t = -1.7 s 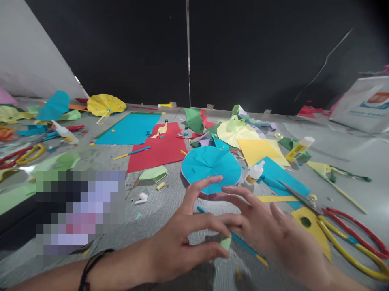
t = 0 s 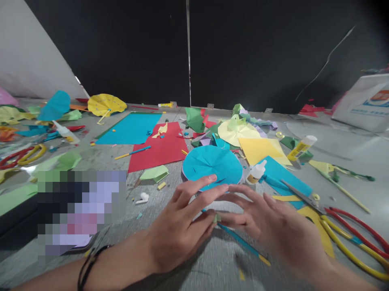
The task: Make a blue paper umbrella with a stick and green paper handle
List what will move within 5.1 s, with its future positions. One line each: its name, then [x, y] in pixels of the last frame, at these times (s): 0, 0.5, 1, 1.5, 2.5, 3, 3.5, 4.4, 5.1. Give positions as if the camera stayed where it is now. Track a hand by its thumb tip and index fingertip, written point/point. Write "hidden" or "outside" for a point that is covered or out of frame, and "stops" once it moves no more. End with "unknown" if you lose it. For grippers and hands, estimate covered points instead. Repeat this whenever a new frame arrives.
small light green paper piece: [217, 218] [219, 220] [229, 235] hidden hidden hidden hidden hidden [209, 209]
left hand: [212, 215]/[215, 220] [213, 218]/[219, 222] [223, 234]/[231, 238] [218, 225]/[222, 231] [206, 206]/[209, 209] [202, 201]/[204, 207] [201, 200]/[203, 206] [204, 206]/[208, 203] [206, 214]/[212, 212]
right hand: [263, 193]/[234, 188] [251, 195]/[230, 190] [228, 189]/[222, 197] [227, 185]/[222, 196] [234, 184]/[227, 189] [230, 215]/[220, 193] [204, 286]/[220, 194] outside/[199, 204] [224, 277]/[226, 206]

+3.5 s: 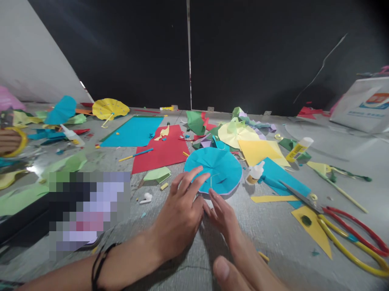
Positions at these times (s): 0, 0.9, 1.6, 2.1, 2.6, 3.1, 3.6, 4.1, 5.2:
small light green paper piece: hidden hidden [209, 207] [212, 208] [213, 205] [214, 210] [212, 199] hidden hidden
left hand: [202, 200]/[204, 205] [205, 205]/[209, 202] [207, 212]/[213, 210] [211, 210]/[214, 210] [210, 204]/[218, 204] [218, 214]/[212, 212] [212, 201]/[214, 200] [209, 201]/[210, 209] [212, 200]/[215, 198]
right hand: [206, 276]/[220, 192] outside/[201, 202] [224, 268]/[225, 203] [255, 255]/[242, 204] [247, 197]/[234, 180] [249, 197]/[233, 182] [236, 199]/[231, 185] [236, 201]/[231, 187] [231, 210]/[227, 199]

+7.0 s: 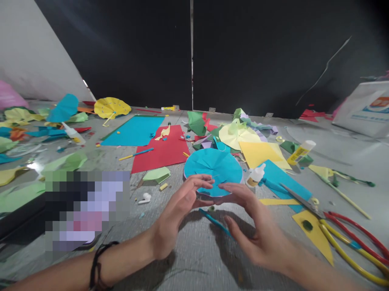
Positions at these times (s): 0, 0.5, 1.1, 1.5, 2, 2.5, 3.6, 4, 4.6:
left hand: [195, 188]/[215, 190] [217, 203]/[217, 198] [215, 207]/[226, 231] [224, 225]/[223, 234] [226, 219]/[226, 235] [218, 220]/[228, 221] [219, 206]/[224, 228] [228, 226]/[219, 233] [221, 206]/[219, 225]
right hand: [229, 219]/[225, 190] [225, 221]/[222, 203] [222, 226]/[219, 203] [225, 245]/[218, 203] [228, 244]/[224, 207] [234, 238]/[227, 205] [230, 217]/[228, 211] [229, 215]/[230, 203] [228, 210]/[227, 215]

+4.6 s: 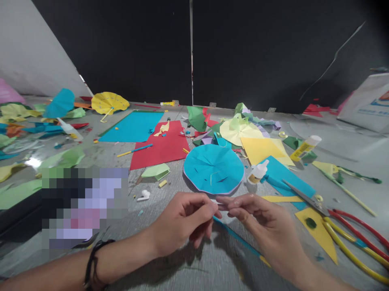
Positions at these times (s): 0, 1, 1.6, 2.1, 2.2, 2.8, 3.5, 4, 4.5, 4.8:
left hand: [222, 205]/[220, 223] [210, 211]/[220, 214] [208, 215]/[217, 221] [207, 218]/[217, 222] [208, 219]/[216, 223] [212, 226]/[221, 232] [215, 222]/[222, 213] [216, 226]/[222, 215] [218, 225]/[222, 215] [217, 221]/[222, 214]
right hand: [229, 208]/[228, 214] [223, 238]/[212, 206] [221, 240]/[210, 209] [222, 237]/[209, 210] [223, 236]/[208, 210] [225, 225]/[214, 201] [228, 225]/[220, 223] [229, 226]/[223, 220] [230, 227]/[225, 229] [231, 206]/[232, 210]

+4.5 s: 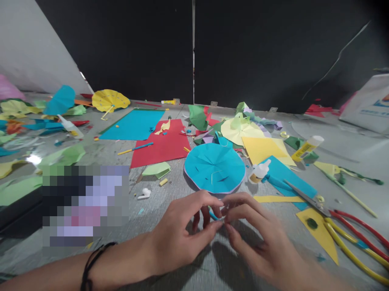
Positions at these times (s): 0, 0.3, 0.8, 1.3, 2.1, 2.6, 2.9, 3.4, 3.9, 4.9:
left hand: [219, 224]/[224, 215] [218, 221]/[223, 213] [212, 212]/[220, 206] [214, 207]/[223, 202] [220, 213]/[220, 205] [215, 205]/[215, 211] [210, 192]/[212, 203] [207, 192]/[210, 200] [211, 192]/[211, 201] [205, 185]/[210, 202]
right hand: [231, 227]/[227, 228] [232, 205]/[233, 209] [233, 207]/[224, 209] [234, 214]/[222, 201] [227, 233]/[218, 205] [248, 240]/[215, 203] [257, 203]/[222, 195] [261, 191]/[223, 194] [261, 190]/[221, 193] [257, 195]/[220, 194]

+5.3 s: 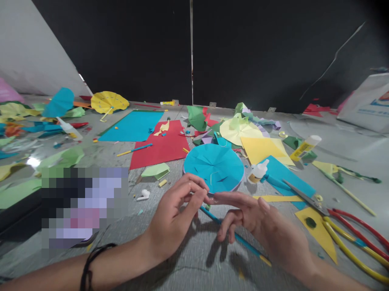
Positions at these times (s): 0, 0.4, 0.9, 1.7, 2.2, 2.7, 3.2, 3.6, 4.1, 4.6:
left hand: [204, 188]/[211, 205] [213, 199]/[205, 205] [202, 187]/[209, 218] [221, 216]/[218, 213] [224, 214]/[217, 199] [218, 197]/[220, 203] [221, 203]/[218, 209] [221, 228]/[227, 219] [213, 217]/[229, 219] [208, 203]/[209, 213]
right hand: [255, 195]/[217, 196] [254, 197]/[219, 196] [254, 198]/[218, 198] [245, 206]/[226, 207] [232, 207]/[228, 200] [231, 202]/[225, 193] [233, 208]/[223, 192] [239, 234]/[219, 191] [256, 241]/[218, 189] [258, 212]/[223, 182]

